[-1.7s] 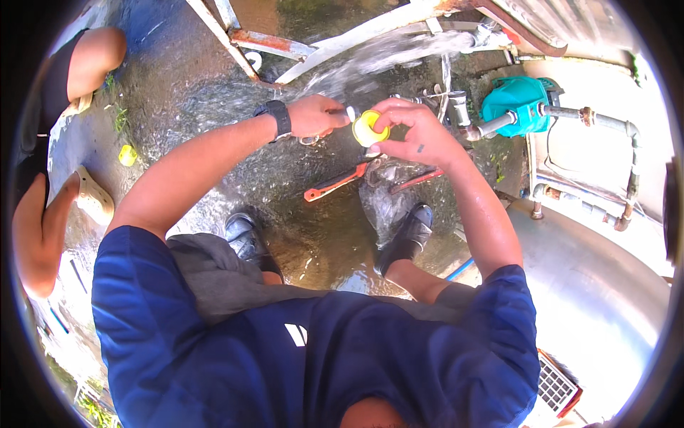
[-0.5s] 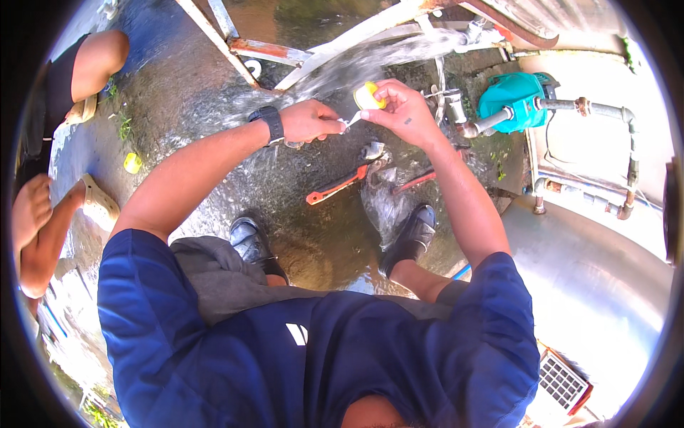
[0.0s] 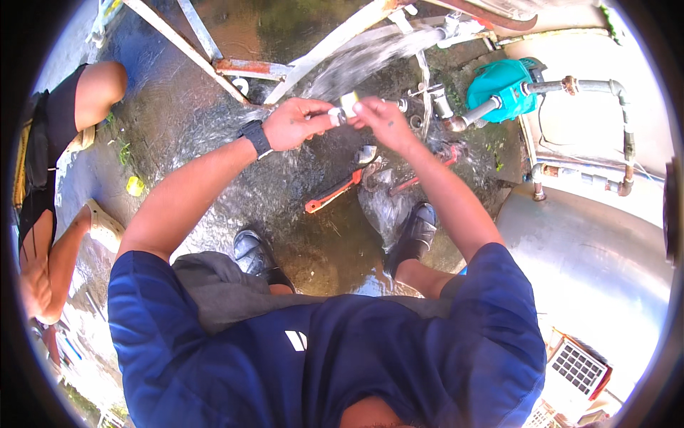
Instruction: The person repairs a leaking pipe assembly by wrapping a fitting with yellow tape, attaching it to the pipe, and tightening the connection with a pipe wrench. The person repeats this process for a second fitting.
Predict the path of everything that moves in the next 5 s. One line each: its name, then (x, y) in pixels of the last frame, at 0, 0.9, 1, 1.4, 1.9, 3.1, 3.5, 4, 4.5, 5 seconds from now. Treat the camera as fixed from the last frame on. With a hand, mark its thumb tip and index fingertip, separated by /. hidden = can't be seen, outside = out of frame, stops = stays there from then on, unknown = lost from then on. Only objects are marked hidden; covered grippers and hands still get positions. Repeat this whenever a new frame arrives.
yellow roll of thread seal tape: (351, 104) (362, 151) (358, 132) (342, 131) (364, 121) (336, 129) (351, 134) (323, 153) (328, 115) (334, 155)
threaded metal pipe fitting with elbow: (324, 116) (309, 112) (316, 119) (321, 114) (335, 152) (318, 129) (299, 130) (299, 118) (320, 148) (300, 137)
left hand: (335, 121)/(337, 120) (323, 112)/(326, 104) (331, 123)/(335, 112) (335, 117)/(331, 110) (344, 158)/(341, 144) (328, 133)/(326, 126) (310, 135)/(310, 125) (312, 124)/(309, 120) (329, 152)/(325, 145) (312, 143)/(309, 136)
right hand: (351, 113)/(350, 111) (355, 163)/(352, 157) (360, 140)/(349, 140) (345, 132)/(338, 140) (365, 111)/(351, 123) (341, 118)/(327, 133) (339, 143)/(328, 134) (321, 155)/(317, 157) (335, 109)/(320, 117) (324, 167)/(323, 150)

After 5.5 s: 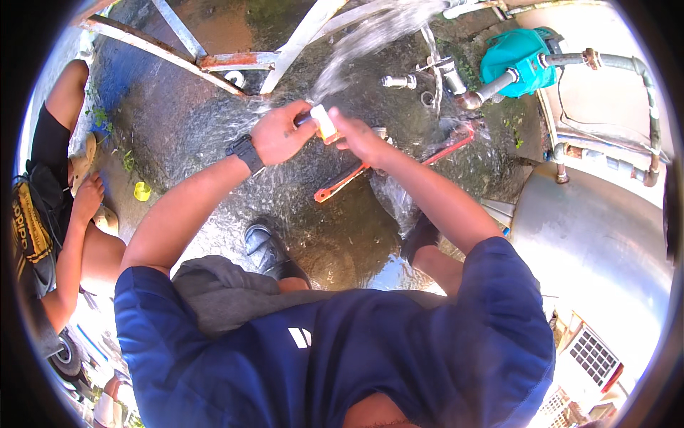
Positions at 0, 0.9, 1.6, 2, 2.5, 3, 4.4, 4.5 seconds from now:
yellow roll of thread seal tape: (327, 129) (321, 128) (321, 102) (335, 140) (325, 108) (391, 46) (527, 199) (526, 199)
threaded metal pipe fitting with elbow: (303, 119) (293, 123) (311, 129) (294, 116) (305, 124) (354, 70) (481, 92) (488, 102)
left hand: (316, 121)/(313, 112) (308, 118)/(309, 123) (323, 134)/(320, 130) (308, 114)/(308, 115) (328, 124)/(317, 132) (365, 52)/(359, 45) (513, 96)/(496, 104) (518, 106)/(497, 110)
right hand: (329, 113)/(320, 131) (321, 129)/(324, 142) (325, 90)/(316, 110) (322, 152)/(331, 135) (331, 96)/(319, 117) (380, 64)/(382, 64) (520, 173)/(515, 176) (517, 187)/(513, 191)

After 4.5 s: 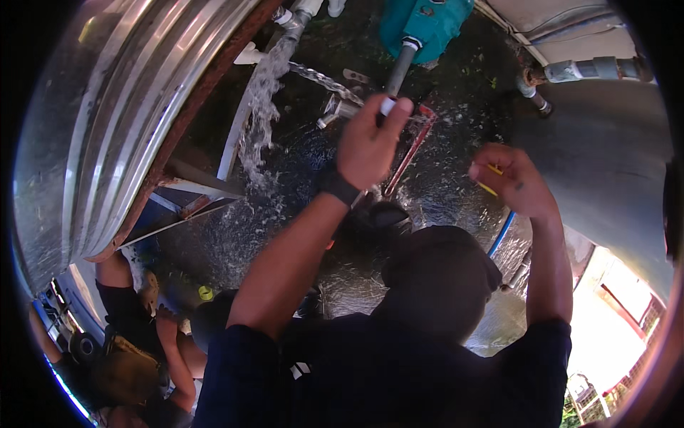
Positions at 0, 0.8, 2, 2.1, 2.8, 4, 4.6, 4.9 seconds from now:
yellow roll of thread seal tape: (491, 180) (424, 154) (424, 154) (424, 154) hidden hidden hidden hidden
threaded metal pipe fitting with elbow: (385, 116) (268, 79) (274, 77) (276, 79) (273, 75) (271, 77) (264, 77) (265, 76)
left hand: (415, 98)/(407, 109) (273, 85)/(264, 75) (264, 86)/(277, 84) (268, 85)/(279, 84) (278, 83)/(275, 90) (284, 89)/(262, 85) (261, 88)/(263, 95) (277, 79)/(266, 89)
right hand: (474, 173)/(475, 176) (396, 99)/(410, 91) (269, 52)/(283, 60) (270, 51)/(284, 58) (273, 47)/(281, 56) (270, 51)/(280, 63) (272, 52)/(275, 59) (272, 50)/(272, 56)

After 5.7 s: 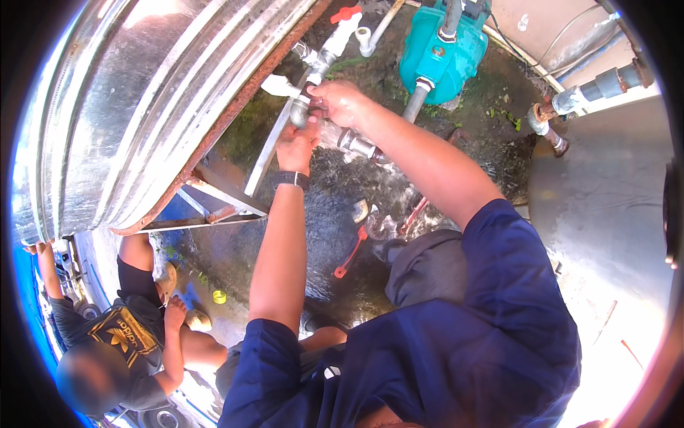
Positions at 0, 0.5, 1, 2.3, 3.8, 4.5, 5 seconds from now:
silver adjustable wrench with black handle: (385, 119) (385, 119) (385, 119) (385, 119) (385, 119) (385, 119) (403, 151)
left hand: (312, 115)/(311, 121) (289, 122)/(271, 120) (277, 111)/(307, 108) (296, 106)/(289, 113) (306, 94)/(311, 97) (314, 100)/(314, 102) (301, 104)/(312, 111)
right hand: (304, 86)/(305, 90) (293, 89)/(305, 101) (300, 87)/(307, 98) (294, 87)/(301, 97) (365, 235)/(361, 228) (413, 137)/(415, 126) (418, 159)/(411, 148)

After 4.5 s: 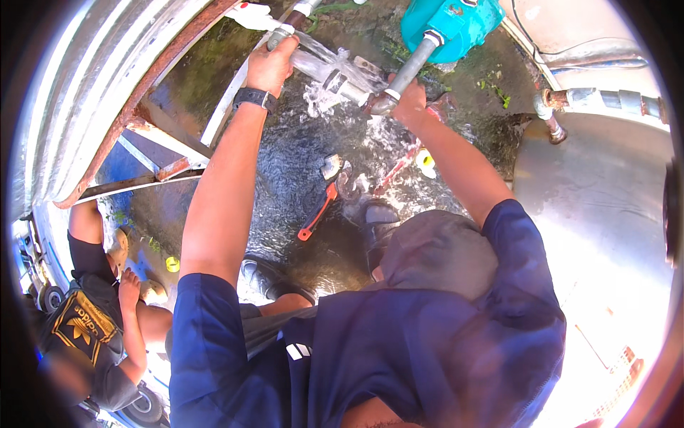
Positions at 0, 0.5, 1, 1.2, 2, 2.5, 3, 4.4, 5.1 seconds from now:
orange and black pipe wrench: (321, 209) (321, 209) (328, 196) (327, 196) (368, 109) (372, 32) (379, 26) (376, 25) (382, 22)
silver adjustable wrench with black handle: (375, 73) (388, 106) (380, 162) (408, 172) (464, 34) (460, 34) (476, 30) (445, 4) (432, 23)
left hand: (297, 37)/(294, 40) (282, 39)/(291, 50) (327, 212)/(317, 202) (328, 210)/(320, 197) (340, 49)/(363, 64) (333, 12)/(347, 14) outside/(357, 6) outside outside/(331, 4)
right hand: (395, 94)/(398, 83) (398, 117)/(392, 104) (411, 164)/(406, 151) (431, 177)/(434, 164) (454, 56)/(462, 64) (460, 58)/(466, 66) (484, 60)/(489, 68) (450, 44)/(471, 57) (457, 57)/(479, 68)

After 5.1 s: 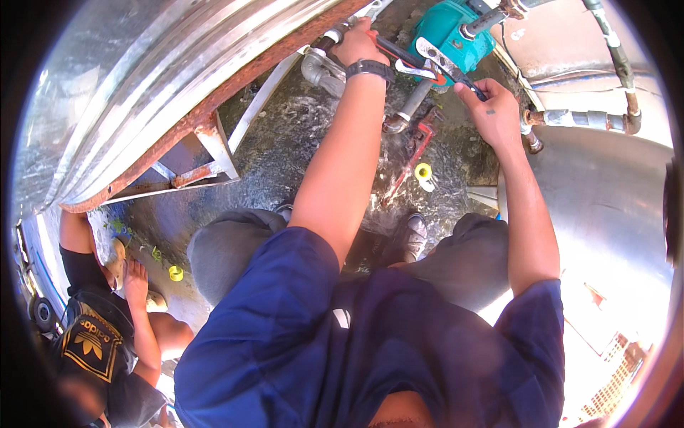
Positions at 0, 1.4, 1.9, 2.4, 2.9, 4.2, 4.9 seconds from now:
orange and black pipe wrench: (395, 51) (412, 71) (405, 66) (401, 60) (391, 57) (393, 55) (393, 49)
left hand: (360, 19)/(346, 27) (373, 30)/(359, 31) (381, 30)/(363, 31) (384, 33)/(364, 37) (381, 44)/(399, 44) (409, 71)/(425, 74) (434, 75)/(436, 70)
right hand: (459, 88)/(474, 95) (375, 46)/(395, 44) (372, 44)/(384, 39) (405, 30)/(411, 26) (405, 21)/(424, 22) (395, 21)/(410, 22) (418, 44)/(440, 45)

